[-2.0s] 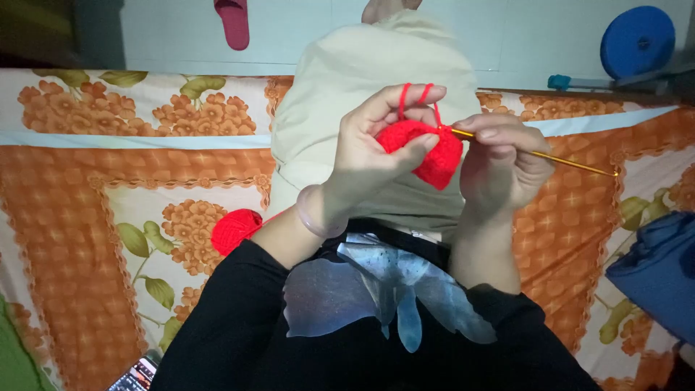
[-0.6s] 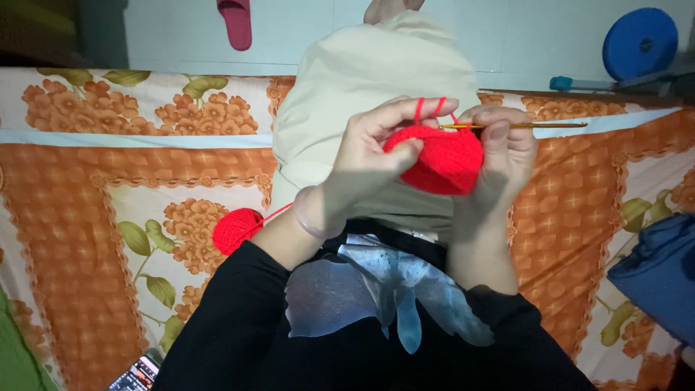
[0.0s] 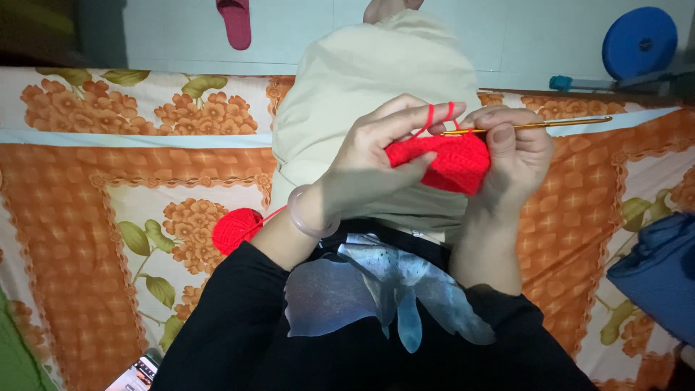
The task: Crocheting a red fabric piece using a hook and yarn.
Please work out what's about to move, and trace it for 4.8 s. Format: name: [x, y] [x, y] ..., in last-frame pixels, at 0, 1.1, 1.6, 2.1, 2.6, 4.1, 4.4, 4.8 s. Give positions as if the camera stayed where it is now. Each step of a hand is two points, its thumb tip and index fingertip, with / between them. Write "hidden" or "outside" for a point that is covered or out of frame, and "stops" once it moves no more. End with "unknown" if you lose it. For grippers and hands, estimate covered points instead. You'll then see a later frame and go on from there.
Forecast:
gold crochet hook: [527, 126] [528, 136] [538, 129] [554, 142] [486, 175] [516, 120] [518, 128] [512, 123]
red crocheted piece: [448, 161] [446, 160] [447, 158] [447, 158] [442, 140] [455, 171] [464, 186] [460, 179]
left hand: [435, 153]/[457, 104] [447, 139]/[448, 94] [440, 134]/[440, 93] [436, 132]/[438, 93] [441, 124]/[435, 80] [428, 142]/[444, 148] [419, 164]/[409, 174] [416, 131]/[416, 127]
right hand: [502, 123]/[484, 127] [503, 134]/[485, 133] [513, 125]/[490, 132] [506, 139]/[490, 134] [472, 144]/[467, 130] [515, 128]/[495, 133] [517, 132]/[503, 141] [510, 125]/[494, 138]

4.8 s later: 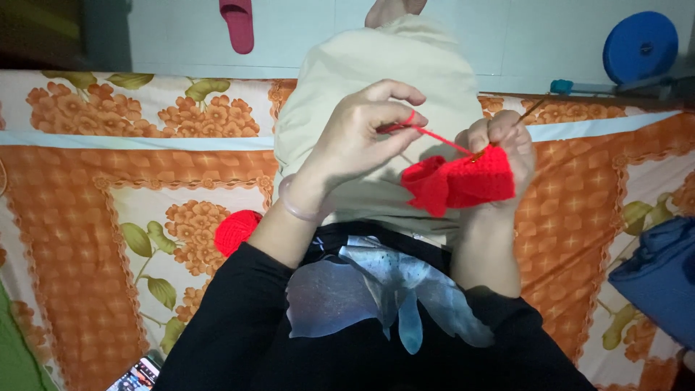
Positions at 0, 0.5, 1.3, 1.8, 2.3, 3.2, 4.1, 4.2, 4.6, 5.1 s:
gold crochet hook: [513, 127] [529, 148] [481, 119] [513, 158] [539, 163] [538, 180] [507, 125] [510, 125] [528, 132] [530, 136]
red crocheted piece: [460, 181] [456, 161] [450, 155] [442, 161] [428, 164] [415, 168] [444, 171] [452, 179] [469, 187] [471, 190]
left hand: [418, 135]/[417, 131] [459, 147]/[453, 82] [448, 130]/[448, 109] [449, 140]/[437, 86] [438, 143]/[445, 102] [427, 149]/[453, 121] [430, 139]/[440, 130] [432, 151]/[432, 147] [422, 158]/[443, 105] [371, 168]/[387, 154]
right hand: [510, 129]/[494, 141] [509, 142]/[491, 135] [495, 131]/[477, 121] [491, 152]/[477, 140] [520, 162]/[494, 151] [504, 152]/[482, 164] [510, 124]/[487, 125] [512, 128]/[496, 133] [519, 135]/[506, 143] [527, 141]/[517, 155]

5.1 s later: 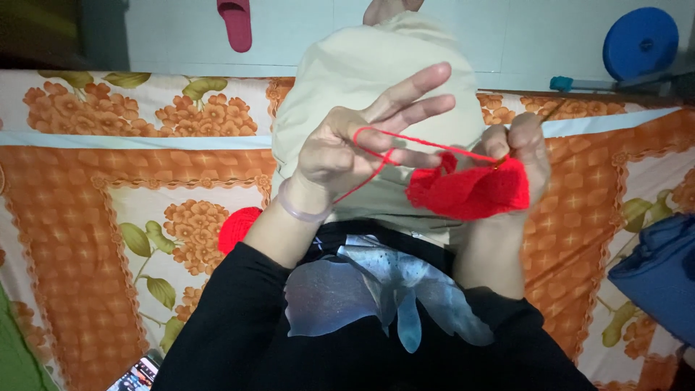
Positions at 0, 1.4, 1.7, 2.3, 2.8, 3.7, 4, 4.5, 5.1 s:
gold crochet hook: [530, 133] hidden [556, 75] [574, 1] outside [573, 84] outside [533, 25] [560, 22]
red crocheted piece: [470, 188] [498, 158] [461, 113] [448, 66] [441, 72] [443, 60] [450, 73] [451, 82] [463, 80]
left hand: [370, 165]/[386, 151] [428, 138]/[415, 164] [433, 100]/outside [426, 30]/outside [423, 35]/outside [432, 47]/outside [434, 37]/outside [437, 41]/outside [441, 38]/outside
right hand: [527, 138]/[517, 153] [575, 109]/[566, 125] [521, 70]/[495, 77] outside/[499, 21] [530, 8]/[498, 29] [512, 55]/[487, 48] outside/[508, 24] [517, 24]/[489, 39] [541, 17]/[510, 36]

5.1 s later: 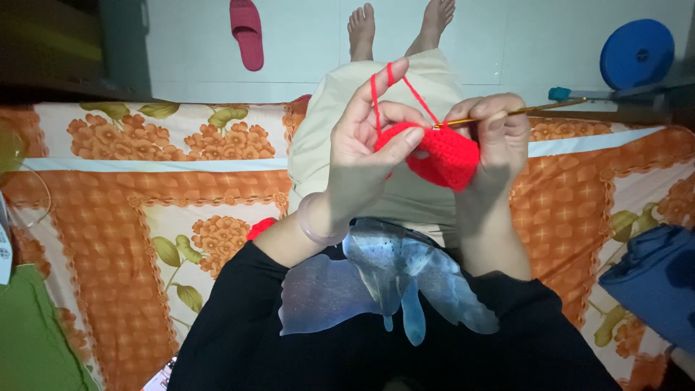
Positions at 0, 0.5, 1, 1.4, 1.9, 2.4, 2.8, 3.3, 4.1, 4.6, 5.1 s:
gold crochet hook: [509, 113] [514, 114] [534, 128] [512, 161] [479, 173] [507, 163] [515, 156] [500, 124] [479, 102] [488, 107] [490, 118]
red crocheted piece: [439, 153] [438, 152] [440, 152] [429, 145] [433, 121] [434, 136] [435, 139] [438, 143] [435, 111] [444, 99] [421, 128]
left hand: [419, 130]/[400, 65] [416, 128]/[405, 68] [415, 127]/[402, 69] [419, 127]/[394, 68] [424, 114]/[394, 55] [420, 110]/[414, 59] [420, 110]/[409, 57] [429, 123]/[414, 68] [437, 114]/[436, 99] [453, 114]/[456, 116] [442, 118]/[421, 70]
right hand: [494, 111]/[475, 117] [491, 113]/[471, 120] [491, 128]/[473, 125] [468, 133]/[455, 137] [460, 141]/[453, 122] [477, 133]/[466, 135] [489, 134]/[473, 138] [486, 120]/[473, 117] [477, 102]/[466, 80] [477, 107]/[466, 86] [484, 116]/[468, 101]

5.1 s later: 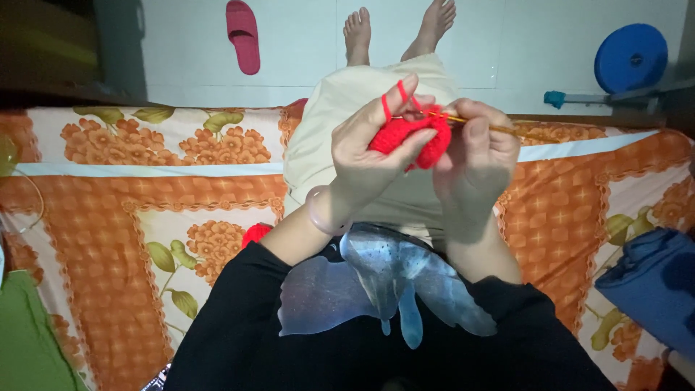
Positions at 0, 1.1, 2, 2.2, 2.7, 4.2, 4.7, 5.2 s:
gold crochet hook: [483, 125] [494, 132] [510, 117] [515, 114] [528, 113] [512, 160] [514, 141] [503, 147]
red crocheted piece: [415, 136] [413, 143] [438, 153] [438, 151] [440, 151] [435, 145] [432, 152] [429, 145]
left hand: [435, 126]/[413, 79] [430, 127]/[422, 90] [428, 130]/[425, 84] [426, 128]/[426, 81] [426, 125]/[426, 78] [426, 123]/[422, 75] [423, 117]/[421, 81] [439, 136]/[435, 87]
right hand: [477, 124]/[462, 108] [487, 131]/[465, 131] [500, 115]/[478, 124] [500, 114]/[477, 119] [500, 114]/[479, 120] [487, 148]/[473, 138] [504, 143]/[475, 138] [464, 140]/[461, 130]

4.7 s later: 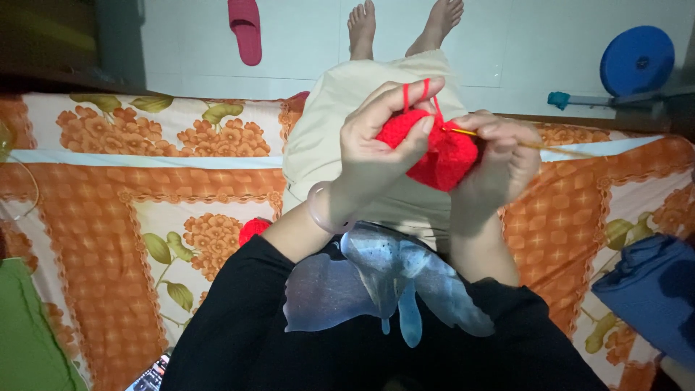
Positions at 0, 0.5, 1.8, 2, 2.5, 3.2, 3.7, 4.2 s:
gold crochet hook: [523, 143] [512, 149] [535, 122] [541, 118] [538, 130] [532, 139] [542, 131] [546, 125]
red crocheted piece: [439, 152] [435, 145] [461, 184] [467, 173] [462, 155] [453, 163] [459, 159] [463, 163]
left hand: [431, 116]/[431, 78] [447, 136]/[445, 85] [422, 119]/[423, 111] [420, 127]/[422, 124] [458, 149]/[455, 69] [430, 111]/[431, 59] [407, 112]/[431, 126] [400, 125]/[419, 141]
right hand: [514, 145]/[483, 139] [472, 141]/[469, 130] [528, 130]/[517, 136] [530, 129]/[523, 129] [499, 121]/[489, 128] [492, 141]/[480, 140] [506, 131]/[497, 131] [524, 130]/[512, 129]

